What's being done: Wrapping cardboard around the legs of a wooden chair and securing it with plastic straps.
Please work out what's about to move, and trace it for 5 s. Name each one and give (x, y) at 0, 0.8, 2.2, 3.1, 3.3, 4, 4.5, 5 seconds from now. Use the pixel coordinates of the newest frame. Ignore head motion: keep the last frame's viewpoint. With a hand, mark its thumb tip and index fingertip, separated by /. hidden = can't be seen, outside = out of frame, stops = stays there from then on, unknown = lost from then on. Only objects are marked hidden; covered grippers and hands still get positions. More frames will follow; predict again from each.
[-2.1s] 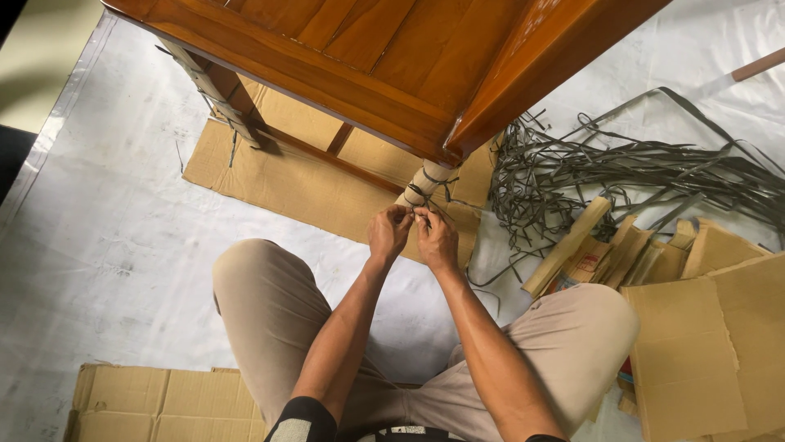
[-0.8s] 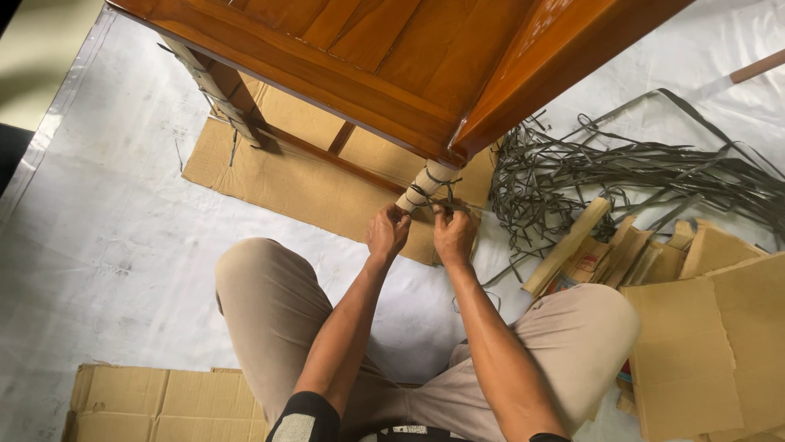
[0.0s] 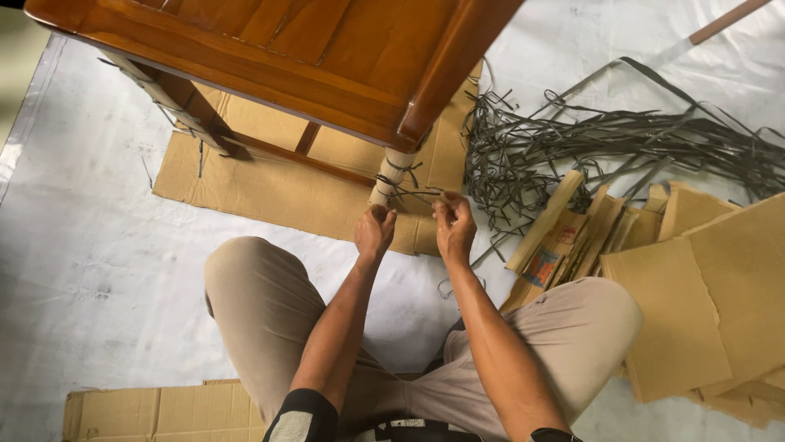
dark plastic strap: (395, 188) (394, 169) stops
dark plastic strap: hidden (466, 255) (427, 228) (411, 241) (405, 237) (400, 204) (398, 186) (395, 184)
left hand: (394, 214)/(388, 215) (419, 251)/(417, 249) (406, 223)/(409, 219) (407, 236)/(407, 240) (403, 234)/(405, 237) (356, 199)/(357, 197) (381, 190)/(370, 169) (384, 192)/(379, 163)
right hand: (436, 202)/(442, 197) (473, 238)/(485, 227) (413, 278)/(410, 279) (412, 240)/(407, 240) (403, 246)/(398, 247) (445, 205)/(447, 210) (427, 169)/(422, 169) (424, 160)/(418, 162)

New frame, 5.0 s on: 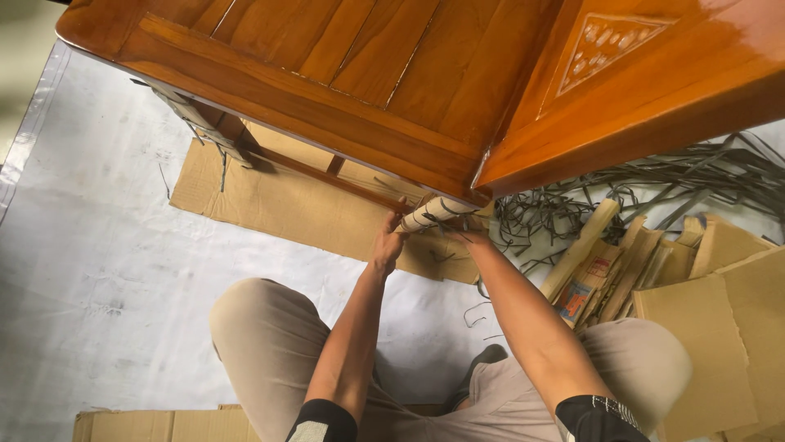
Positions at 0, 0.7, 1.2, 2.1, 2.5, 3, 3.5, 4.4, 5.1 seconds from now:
dark plastic strap: (423, 227) (420, 231) (423, 235) (411, 227) (408, 238) (406, 233) (405, 235) (403, 235) (407, 230)
left hand: (411, 237)/(405, 202) (417, 232)/(412, 203) (427, 234)/(422, 207) (398, 237)/(396, 238) (407, 241)/(404, 241) (411, 244)/(409, 242) (409, 250)/(407, 242) (404, 235)/(403, 238) (409, 237)/(406, 235)
right hand: (456, 203)/(449, 204) (521, 218)/(512, 221) (459, 204)/(452, 209) (425, 245)/(425, 241) (413, 262)/(412, 263) (424, 248)/(422, 243) (410, 237)/(410, 236) (411, 242)/(408, 238) (413, 240)/(413, 243)

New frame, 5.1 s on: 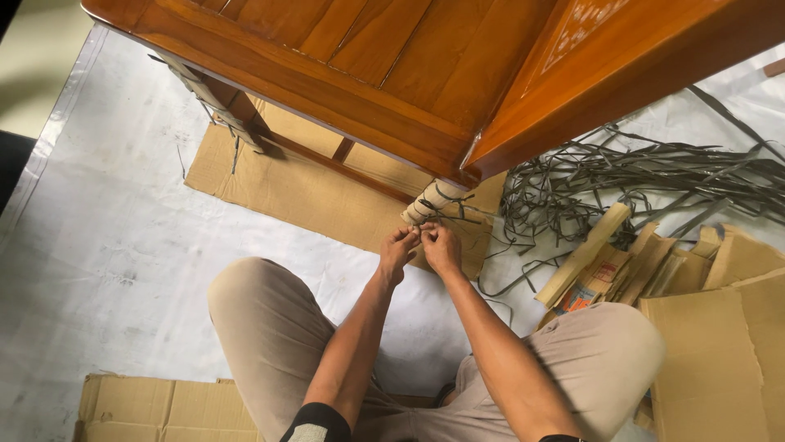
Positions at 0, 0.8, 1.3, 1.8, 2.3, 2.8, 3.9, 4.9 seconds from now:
left hand: (418, 231)/(416, 230) (406, 231)/(406, 234) (393, 223)/(397, 228) (404, 235)/(410, 236) (414, 234)/(412, 235) (407, 226)/(408, 230) (406, 228)/(410, 233) (406, 235)/(409, 234)
right hand: (422, 234)/(422, 238) (427, 231)/(426, 229) (437, 214)/(441, 227) (415, 235)/(413, 225) (418, 231)/(413, 227) stops

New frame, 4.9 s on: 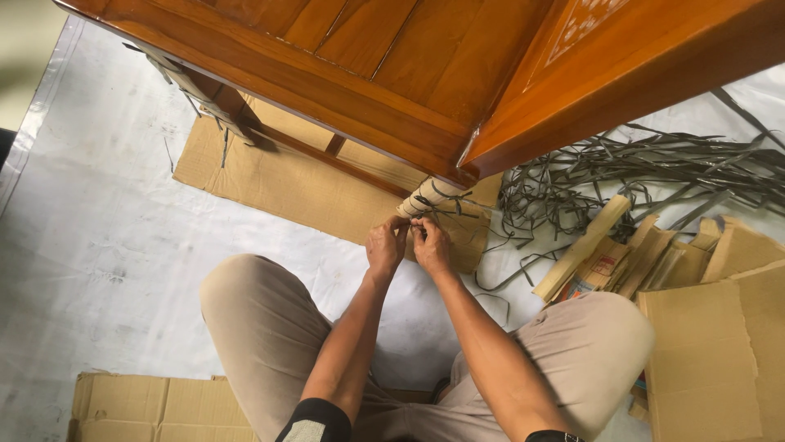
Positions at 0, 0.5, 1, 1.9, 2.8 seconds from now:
dark plastic strap: (410, 220) (415, 219) (411, 215) (407, 217) (408, 242)
left hand: (404, 227)/(407, 225) (403, 221)/(405, 220) (400, 217)/(399, 216) (403, 220)/(399, 217) (254, 87)/(269, 86)
right hand: (413, 228)/(412, 224) (420, 226)/(422, 225) (424, 219)/(426, 223) (410, 246)/(410, 242) (491, 173)/(509, 131)

